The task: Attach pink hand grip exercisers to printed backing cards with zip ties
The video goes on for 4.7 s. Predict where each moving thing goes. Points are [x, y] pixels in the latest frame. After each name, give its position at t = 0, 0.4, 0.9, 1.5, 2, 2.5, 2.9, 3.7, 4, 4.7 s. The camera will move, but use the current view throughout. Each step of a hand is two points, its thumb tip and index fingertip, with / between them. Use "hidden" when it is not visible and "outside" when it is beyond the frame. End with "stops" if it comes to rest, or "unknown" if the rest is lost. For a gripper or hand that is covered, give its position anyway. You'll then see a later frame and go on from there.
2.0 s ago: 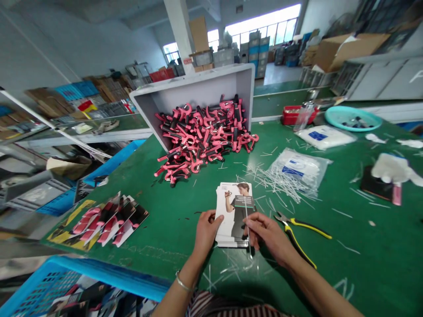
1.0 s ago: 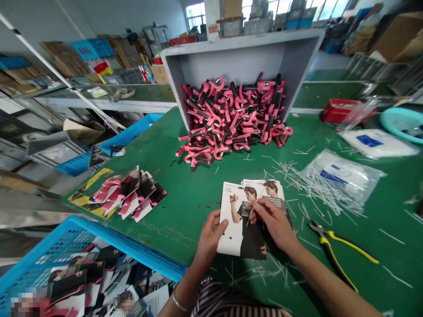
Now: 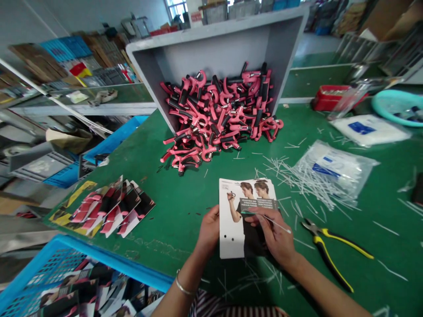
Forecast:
printed backing card: [243, 217] [243, 219] [246, 225] [250, 224] [244, 224] [242, 226] [242, 226] [236, 227] [238, 219] [247, 212]
white zip tie: [270, 221] [271, 218] [258, 215] [256, 214] hidden hidden hidden [242, 223] [249, 215] [248, 221]
left hand: [233, 213]/[232, 204] [241, 220]/[235, 204] [239, 239]/[250, 227] [245, 236]/[257, 233] [240, 233]/[244, 238] [240, 235]/[245, 240] [233, 238]/[241, 241] [222, 224]/[227, 218] [232, 223]/[229, 214] [229, 226]/[226, 214]
right hand: [260, 217]/[255, 211] [260, 216]/[254, 212] [257, 215]/[254, 216] [260, 216]/[256, 216] [255, 219]/[245, 221] [253, 227]/[243, 225] [253, 227]/[243, 224] [244, 222]/[243, 227] [270, 202]/[265, 203] [286, 154]/[286, 158]

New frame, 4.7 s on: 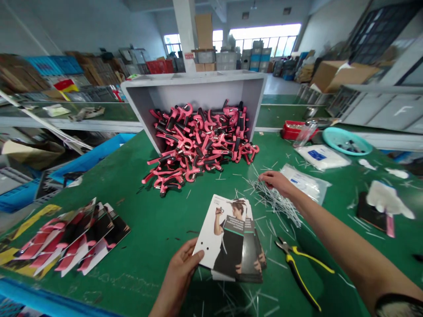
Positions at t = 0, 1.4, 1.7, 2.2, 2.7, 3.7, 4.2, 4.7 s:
printed backing card: [223, 234] [237, 250] [238, 252] [240, 260] [238, 238] [233, 259] [229, 263] [229, 269]
white zip tie: [223, 244] [236, 261] [226, 256] [232, 269] [246, 217] hidden hidden [216, 278]
white zip tie: [259, 180] [219, 220] [223, 218] [223, 226] [221, 210] hidden hidden hidden
left hand: [204, 250]/[203, 238] [217, 223]/[221, 223] [208, 222]/[216, 228] [214, 247]/[212, 248] [217, 237]/[224, 234] [208, 239]/[217, 235] [196, 234]/[200, 224] [208, 241]/[210, 238]
right hand: [259, 178]/[259, 181] [223, 225]/[224, 228] [227, 223]/[227, 224] [227, 232]/[226, 233] [225, 208]/[226, 207] [218, 228]/[214, 227] [212, 244]/[212, 227] [211, 249]/[211, 245]

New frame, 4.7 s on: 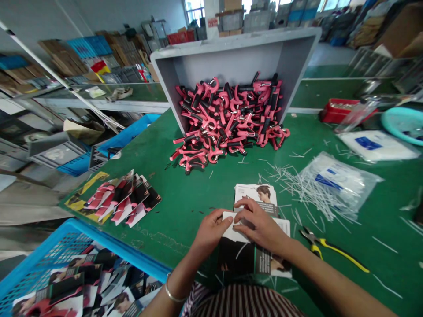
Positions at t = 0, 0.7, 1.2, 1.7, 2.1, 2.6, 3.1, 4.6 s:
printed backing card: [254, 246] [253, 218] [251, 228] [251, 235] [257, 233] [273, 244] [267, 230] [258, 248]
pink and black hand grip: hidden [255, 145] [248, 158] [265, 171] stops
pink and black hand grip: hidden hidden [235, 149] [245, 160] stops
white zip tie: [241, 250] [249, 222] [249, 234] [257, 234] [253, 240] hidden hidden hidden
white zip tie: hidden hidden hidden [233, 208] [239, 197] [240, 208] hidden hidden
left hand: [234, 217]/[235, 215] [229, 206]/[228, 208] [226, 213]/[227, 211] [233, 215]/[230, 210] [233, 194]/[230, 188] [233, 207]/[230, 202] [238, 222]/[245, 221] [232, 218]/[235, 209]
right hand: [236, 225]/[237, 221] [253, 152]/[246, 150] [254, 165]/[252, 163] [244, 215]/[231, 210] [241, 213]/[242, 193] [254, 226]/[245, 208] [261, 203]/[253, 199] [242, 227]/[240, 215]

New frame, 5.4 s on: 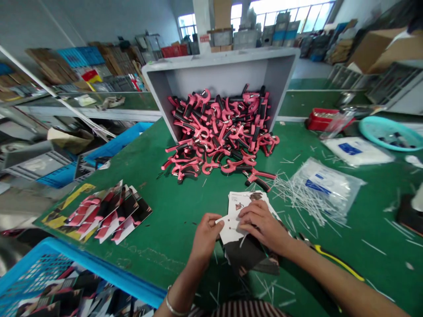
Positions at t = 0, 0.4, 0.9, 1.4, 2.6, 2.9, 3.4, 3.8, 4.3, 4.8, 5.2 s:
printed backing card: [248, 233] [246, 232] [243, 224] [243, 224] [247, 222] [246, 221] [243, 222] stops
pink and black hand grip: [258, 178] [257, 177] [274, 189] [242, 224] [248, 224] [247, 222] [243, 222] [243, 222] [242, 223] [242, 223] [241, 227]
white zip tie: [219, 221] [218, 226] hidden hidden [246, 213] [242, 217] [241, 218] [242, 218] [241, 217] [242, 222] hidden
left hand: [227, 220]/[222, 219] [220, 226]/[220, 222] [220, 235]/[215, 224] [228, 226]/[230, 218] [245, 210]/[242, 211] [242, 217]/[245, 211] [241, 213]/[245, 212] [242, 215]/[247, 214] [241, 218]/[245, 218] [252, 247]/[255, 246] [235, 252]/[232, 249]
right hand: [242, 225]/[242, 223] [263, 174]/[265, 174] [285, 195]/[292, 196] [251, 224]/[258, 229] [248, 220]/[245, 224] [245, 220]/[242, 223] [244, 221]/[244, 227] [244, 222]/[244, 227] [243, 219]/[243, 224] [245, 219]/[244, 216] [247, 265]/[245, 254]

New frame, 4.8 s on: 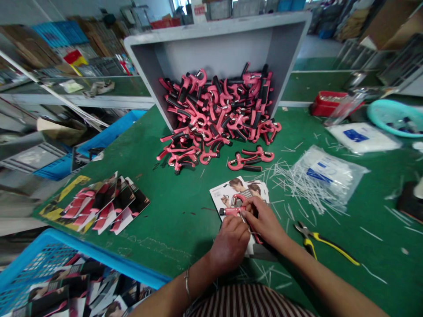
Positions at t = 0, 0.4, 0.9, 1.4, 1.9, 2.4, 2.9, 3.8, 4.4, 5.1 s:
printed backing card: [241, 211] [242, 213] [241, 214] [240, 214] [240, 214] [241, 214] [244, 215] [233, 206] [243, 210] [241, 216]
pink and black hand grip: [241, 213] [240, 217] [241, 215] [241, 214] [241, 214] [241, 215] [242, 215] [233, 207] [244, 218] [238, 214]
yellow and black cutting pliers: [317, 243] [317, 243] [317, 243] [317, 243] [317, 243] [317, 243] [317, 243] [299, 247] [281, 252] [267, 266]
left hand: [251, 236]/[254, 235] [233, 241]/[231, 238] [235, 231]/[236, 230] [235, 232]/[238, 231] [237, 234]/[240, 235] [236, 235]/[237, 241] [241, 240]/[236, 224] [228, 221]/[229, 209] [238, 236]/[235, 226] [228, 214]/[230, 214]
right hand: [244, 210]/[243, 206] [246, 254]/[244, 243] [245, 229]/[243, 230] [245, 230]/[244, 233] [243, 232]/[241, 235] [240, 236]/[242, 237] [244, 232]/[245, 235] unknown

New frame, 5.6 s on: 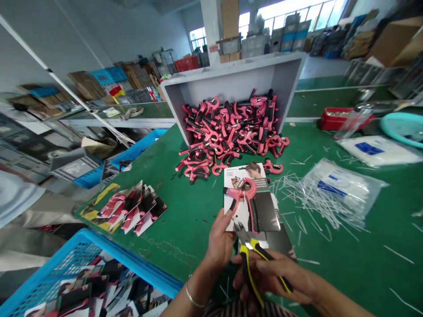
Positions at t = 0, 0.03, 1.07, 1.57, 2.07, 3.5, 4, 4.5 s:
printed backing card: [251, 198] [251, 198] [275, 201] [271, 203] [270, 194] [264, 197] [198, 207] [151, 213]
pink and black hand grip: [243, 198] [244, 199] [271, 202] [264, 202] [262, 196] [255, 198] [193, 205] [146, 211]
yellow and black cutting pliers: [253, 253] [253, 253] [274, 255] [265, 251] [266, 250] [263, 255] [304, 259] [336, 262]
left hand: [232, 210]/[237, 204] [232, 211]/[237, 205] [259, 211]/[261, 204] [249, 212]/[253, 212] [249, 211]/[252, 211] [240, 213]/[243, 213] unknown
right hand: [260, 266]/[238, 261] [260, 265]/[238, 260] [272, 259]/[264, 263] [261, 253]/[259, 262] [266, 256]/[252, 261] [262, 258]/[251, 271] unknown

